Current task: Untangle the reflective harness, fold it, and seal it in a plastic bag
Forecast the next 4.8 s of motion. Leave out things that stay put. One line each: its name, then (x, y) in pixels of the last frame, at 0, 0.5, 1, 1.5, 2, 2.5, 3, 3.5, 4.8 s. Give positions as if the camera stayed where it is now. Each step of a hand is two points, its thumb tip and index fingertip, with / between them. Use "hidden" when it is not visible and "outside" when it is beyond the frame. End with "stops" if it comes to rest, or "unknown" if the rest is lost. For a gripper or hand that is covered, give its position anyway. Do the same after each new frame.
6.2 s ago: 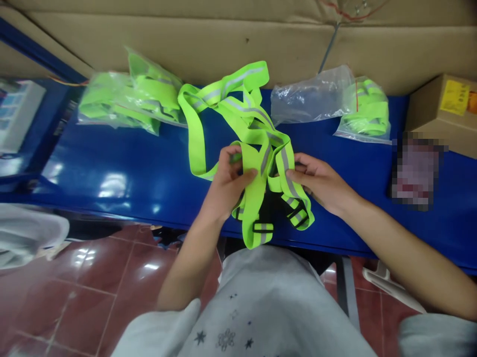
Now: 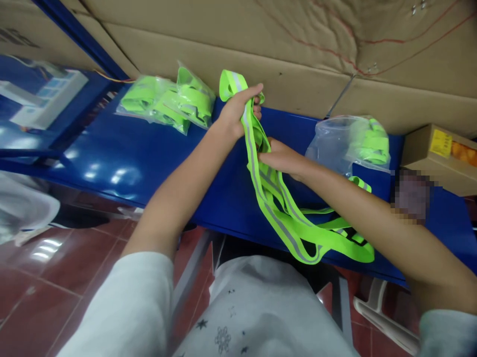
neon green reflective harness: (279, 188) (276, 176) (271, 173) (269, 165) (264, 167) (271, 170) (252, 161) (251, 161) (249, 166)
left hand: (262, 85)/(255, 94) (238, 47)/(236, 87) unknown
right hand: (252, 163)/(252, 156) (269, 187)/(267, 189) (368, 205)/(353, 183) (353, 212)/(350, 186) (329, 235)/(334, 197) (323, 251)/(326, 210) (319, 249)/(320, 219) (293, 266)/(290, 224) (306, 257)/(283, 251)

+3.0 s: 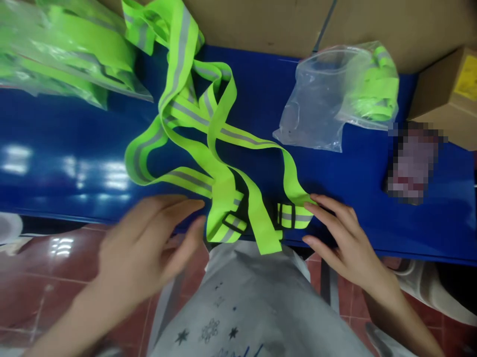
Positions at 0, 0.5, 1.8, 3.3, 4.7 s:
neon green reflective harness: (209, 139) (207, 140) (206, 147) (222, 133) (218, 146)
left hand: (199, 220)/(209, 205) (242, 218)/(236, 206) (222, 227)/(258, 220) (265, 166)/(267, 163) (236, 269)/(232, 216)
right hand: (304, 238)/(304, 206) (276, 258)/(268, 217) (288, 254)/(260, 251) (272, 195)/(266, 175) (283, 247)/(269, 249)

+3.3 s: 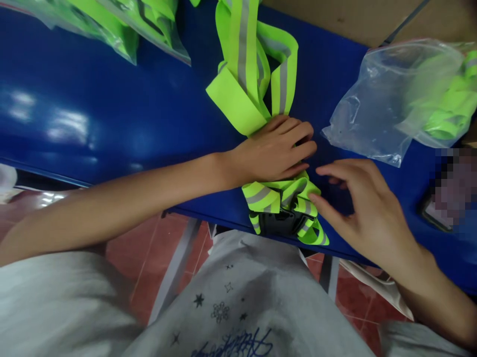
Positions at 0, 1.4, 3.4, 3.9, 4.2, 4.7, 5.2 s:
neon green reflective harness: (265, 119) (269, 135) (280, 139) (283, 135) (285, 138) stops
left hand: (304, 165)/(306, 161) (276, 272)/(279, 216) (269, 183)/(260, 157) (283, 198)/(270, 149) (288, 226)/(281, 194) (286, 222)/(280, 202) (257, 229)/(257, 207)
right hand: (314, 198)/(312, 176) (317, 253)/(303, 253) (350, 225)/(340, 209) (286, 203)/(294, 188) (289, 199)/(294, 182) (290, 199)/(297, 181) (288, 201)/(295, 186)

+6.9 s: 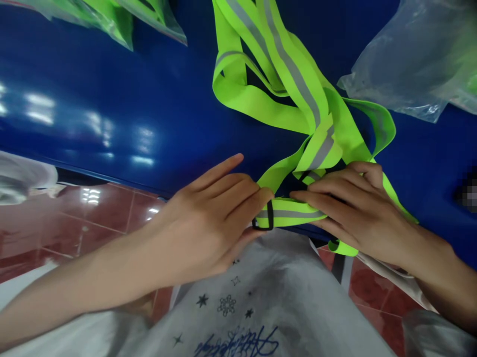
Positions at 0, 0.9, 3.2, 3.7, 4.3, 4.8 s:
neon green reflective harness: (306, 124) (318, 132) (327, 101) (308, 109) (296, 115) (317, 134)
left hand: (261, 226)/(278, 204) (293, 235)/(316, 223) (283, 129)/(306, 80) (296, 139)/(323, 100) (256, 87)/(266, 32) (299, 149)/(326, 114)
right hand: (315, 206)/(299, 200) (337, 233)/(354, 235) unknown

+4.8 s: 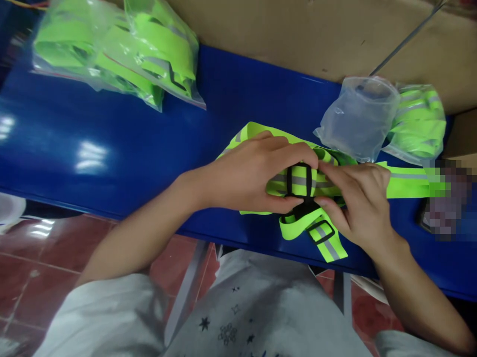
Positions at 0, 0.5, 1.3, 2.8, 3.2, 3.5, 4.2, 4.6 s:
neon green reflective harness: (309, 183) (320, 180) (322, 181) (311, 168) (305, 174) (292, 162) (287, 157) (281, 149)
left hand: (298, 195)/(314, 173) (308, 217)/(325, 195) (293, 205)/(307, 184) (267, 150)/(295, 113) (287, 153)/(285, 118) (277, 65)/(263, 71) (288, 184)/(300, 189) (280, 180)/(307, 180)
right hand: (313, 197)/(320, 161) (306, 224)/(315, 173) (315, 218)/(322, 190) (368, 190)/(393, 155) (297, 216)/(290, 197) (309, 209)/(296, 192) (331, 200)/(317, 209) (289, 213)/(311, 190)

